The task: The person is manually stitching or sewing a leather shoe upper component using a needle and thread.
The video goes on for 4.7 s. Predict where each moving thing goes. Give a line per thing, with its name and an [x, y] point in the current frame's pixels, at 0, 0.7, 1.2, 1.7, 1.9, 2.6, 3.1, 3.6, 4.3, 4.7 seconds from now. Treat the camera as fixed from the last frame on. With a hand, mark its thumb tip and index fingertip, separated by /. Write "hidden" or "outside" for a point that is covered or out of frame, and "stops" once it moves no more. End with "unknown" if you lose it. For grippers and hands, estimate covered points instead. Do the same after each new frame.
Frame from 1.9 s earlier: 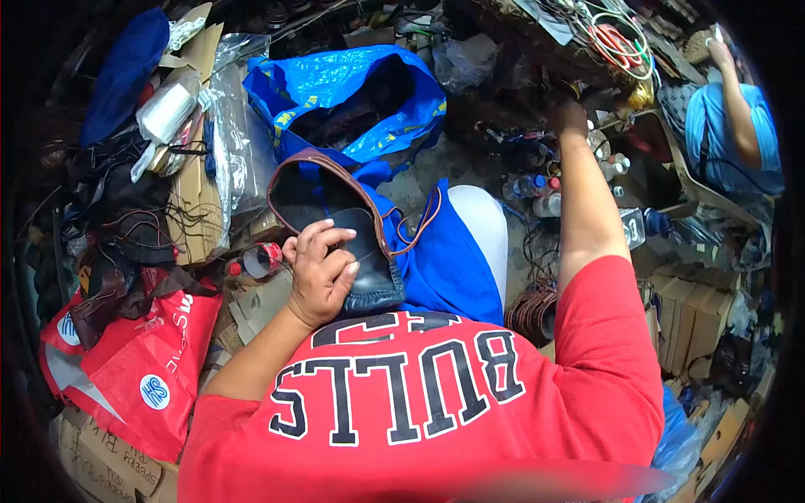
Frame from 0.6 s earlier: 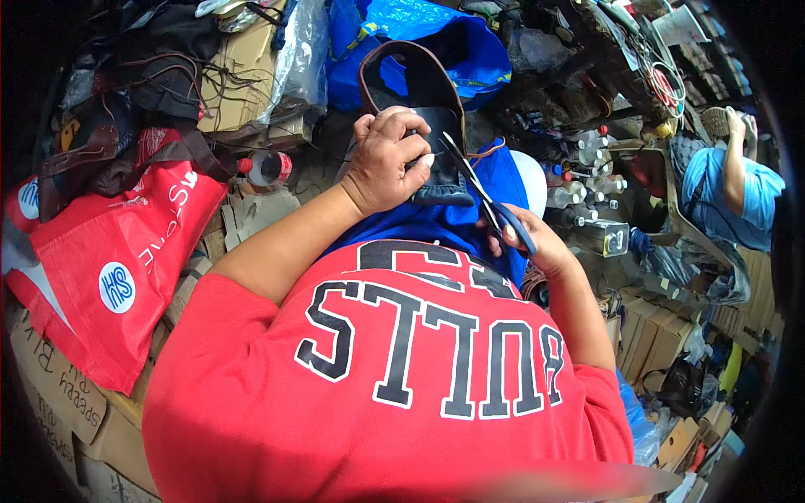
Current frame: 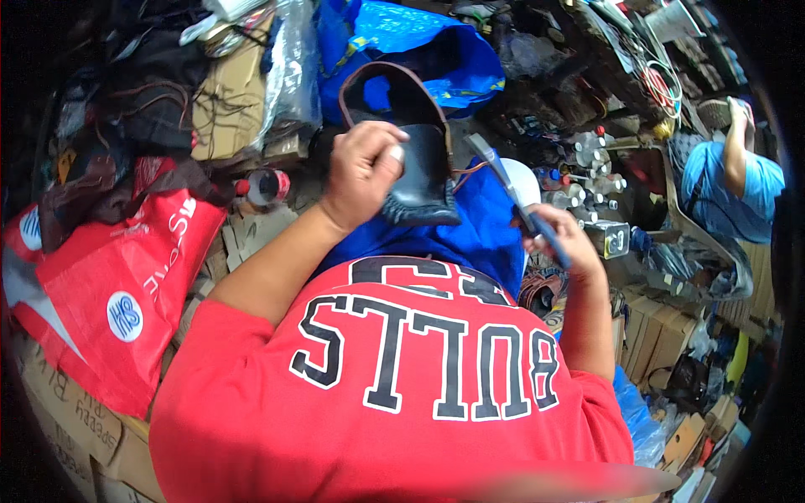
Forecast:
brown and navy leather shoe upper: [405, 148] [384, 161] [403, 153] [468, 181] [456, 209] [470, 215] stops
needle with dark thread: hidden [404, 137] hidden hidden hidden [526, 153] [536, 108] [528, 106] [546, 125] [530, 134]
left hand: [399, 152]/[398, 154] [397, 146]/[389, 150] [415, 133]/[400, 143] [499, 128]/[490, 135] [494, 94]/[497, 106] [523, 136]/[545, 103] [519, 91]/[512, 86] [523, 104]/[505, 104] [525, 123]/[546, 123] [517, 132]/[526, 127]
right hand: [531, 237]/[518, 218] [580, 119]/[594, 128] [546, 109]/[546, 96] [549, 152]/[537, 130] [539, 228]/[544, 218] [544, 155]/[533, 156] [557, 140]/[539, 135] [522, 125]/[524, 111] [547, 135]/[534, 127] [529, 146]/[528, 138]

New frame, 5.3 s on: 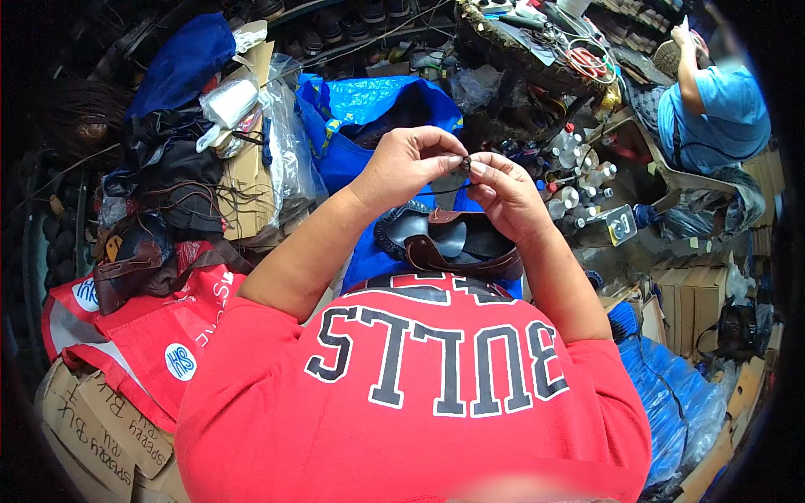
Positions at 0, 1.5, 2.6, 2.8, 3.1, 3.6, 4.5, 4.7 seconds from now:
needle with dark thread: [465, 163] [451, 165] [453, 166] [454, 167] [454, 168] [452, 162] [500, 147] [492, 166]
left hand: [457, 161]/[463, 154] [442, 166]/[443, 160] [440, 163]/[445, 151] [443, 167]/[453, 152] [442, 171]/[447, 163] [430, 159]/[427, 157] [325, 91]/[325, 83] [338, 119]/[337, 109]
right hand: [479, 165]/[470, 161] [460, 173]/[455, 170] [463, 173]/[456, 170] [464, 172]/[456, 169] [463, 172]/[455, 171] [470, 172]/[461, 180] [593, 207]/[584, 210] [604, 229]/[599, 229]

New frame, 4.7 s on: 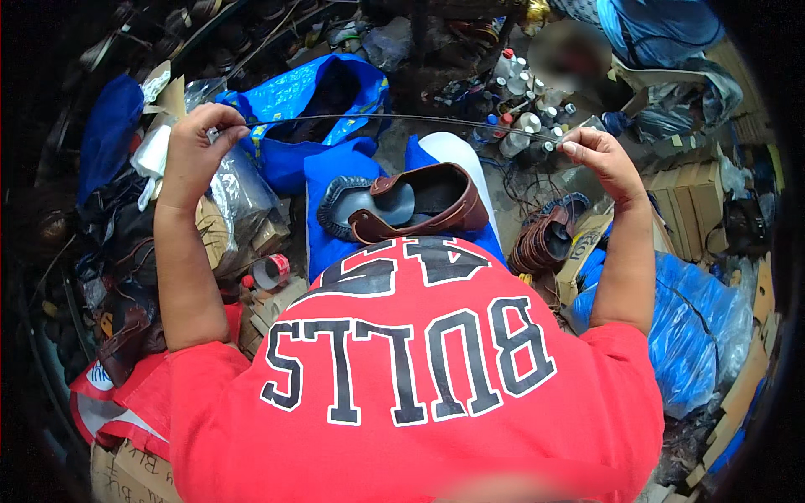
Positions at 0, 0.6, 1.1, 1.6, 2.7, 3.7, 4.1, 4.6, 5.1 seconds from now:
brown and navy leather shoe upper: [405, 205] [405, 205] [403, 192] [427, 130] [319, 186] [416, 186] [420, 202] [413, 187] [404, 189]
needle with dark thread: [409, 118] [475, 122] hidden hidden hidden hidden hidden hidden hidden
left hand: [241, 132]/[236, 124] [338, 141]/[334, 136] [483, 200]/[471, 192] [408, 112]/[426, 103] [316, 164]/[345, 158] [386, 154]/[420, 158] [416, 168]/[441, 176] [383, 164]/[416, 162] [370, 167]/[401, 167]
right hand: [565, 148]/[560, 150] [632, 134]/[625, 135] [760, 195]/[755, 188] [491, 125]/[485, 112] [349, 187]/[363, 176] [458, 205]/[445, 203] [438, 214]/[425, 206] [425, 176]/[420, 179] [436, 191]/[422, 179]

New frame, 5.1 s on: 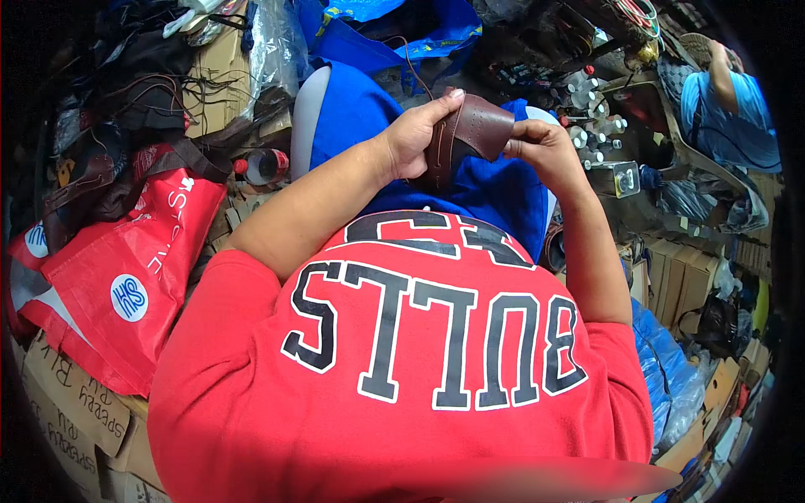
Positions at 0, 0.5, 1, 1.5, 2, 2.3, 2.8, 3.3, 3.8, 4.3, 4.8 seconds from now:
brown and navy leather shoe upper: [470, 132] [474, 132] [477, 134] [479, 138] [468, 128] [457, 133] [487, 130] [478, 132] [475, 138] [477, 138] [455, 143]
needle with dark thread: hidden hidden hidden hidden [511, 125] [541, 114] [596, 96] [558, 135] [494, 157] [495, 158] [521, 167]
left hand: [454, 92]/[482, 108] [464, 99]/[486, 116] [468, 99]/[486, 117] [473, 104]/[492, 121] [458, 94]/[482, 109] [459, 92]/[480, 112] [483, 94]/[498, 112] [501, 131]/[505, 116] [484, 169]/[503, 124] [487, 169]/[504, 125] [420, 128]/[419, 112]
right hand: [504, 148]/[494, 131] [496, 152]/[485, 140] [496, 159]/[480, 143] [488, 153]/[476, 137] [505, 127]/[504, 117] [469, 126]/[465, 119] [667, 70]/[662, 63] [767, 238]/[767, 226] [511, 172]/[506, 157] [511, 171]/[505, 159] [537, 172]/[530, 158]

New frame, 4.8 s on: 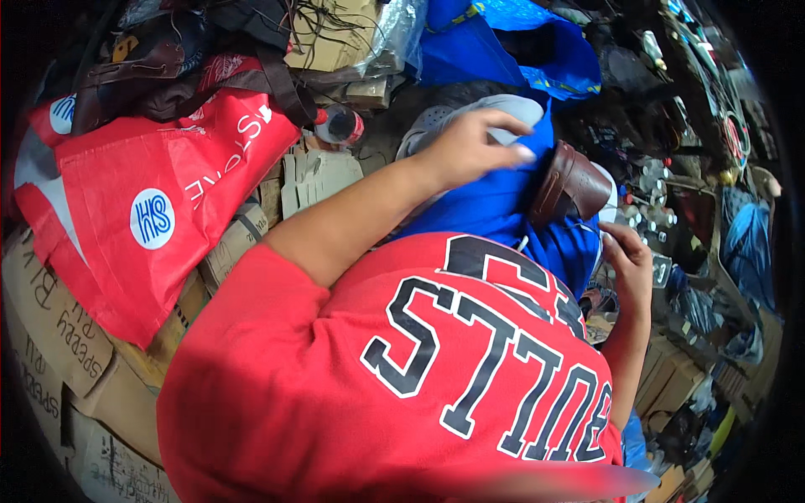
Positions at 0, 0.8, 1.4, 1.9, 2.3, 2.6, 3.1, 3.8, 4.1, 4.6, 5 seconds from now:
brown and navy leather shoe upper: [572, 185] [572, 185] [572, 185] [572, 185] [567, 192] [561, 197] [562, 196] [561, 195] [572, 198] stops
needle with dark thread: [591, 228] hidden hidden hidden hidden hidden hidden hidden hidden [598, 210] [578, 241]
flat black strip: hidden hidden [410, 136] [506, 155] [501, 180] [530, 192] [389, 7] [188, 46] hidden hidden hidden
left hand: [526, 159]/[526, 142] [394, 149]/[389, 143] [403, 148]/[398, 137] [461, 151]/[481, 131] [481, 159]/[485, 140] [524, 196]/[535, 177] [355, 11]/outside [196, 44]/[187, 38] [217, 10]/outside [563, 161]/[574, 133] [564, 184]/[561, 176]
right hand: [604, 238]/[601, 223] [637, 313]/[621, 320] [644, 284]/[632, 283] [572, 190]/[581, 143] [579, 200]/[570, 185] [544, 236]/[556, 180] [559, 214]/[549, 194] [567, 223]/[558, 207] [620, 225]/[615, 212] [598, 232]/[604, 218] [569, 261]/[577, 259]

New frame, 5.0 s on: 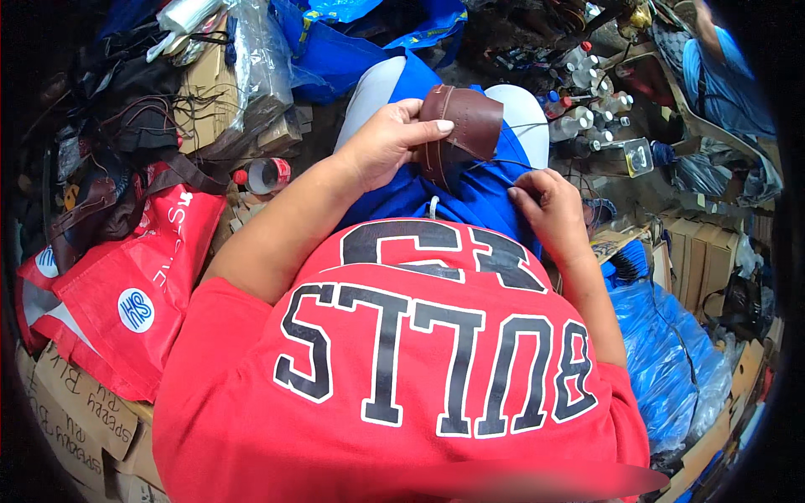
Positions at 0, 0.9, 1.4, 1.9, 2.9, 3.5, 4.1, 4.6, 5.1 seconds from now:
brown and navy leather shoe upper: [460, 128] [472, 129] [474, 129] [484, 125] [517, 144] [502, 138] [491, 127] [451, 123] [447, 135]
needle with dark thread: [513, 170] [490, 156] [485, 156] [507, 156] [559, 176] [546, 170] [528, 156] [485, 153] [472, 161]
left hand: [447, 121]/[451, 116] [475, 133]/[471, 123] [470, 139]/[473, 125] [488, 147]/[492, 126] [510, 156]/[509, 145] [499, 163]/[496, 162] [496, 151]/[503, 148] [453, 135]/[469, 133] [437, 140]/[461, 138]
right hand: [513, 195]/[522, 188] [507, 171]/[504, 156] [507, 174]/[502, 159] [518, 169]/[515, 158] [569, 192]/[570, 180] [558, 191]/[551, 170] [540, 170]/[531, 155] [506, 161]/[493, 152] [488, 176]/[471, 157]

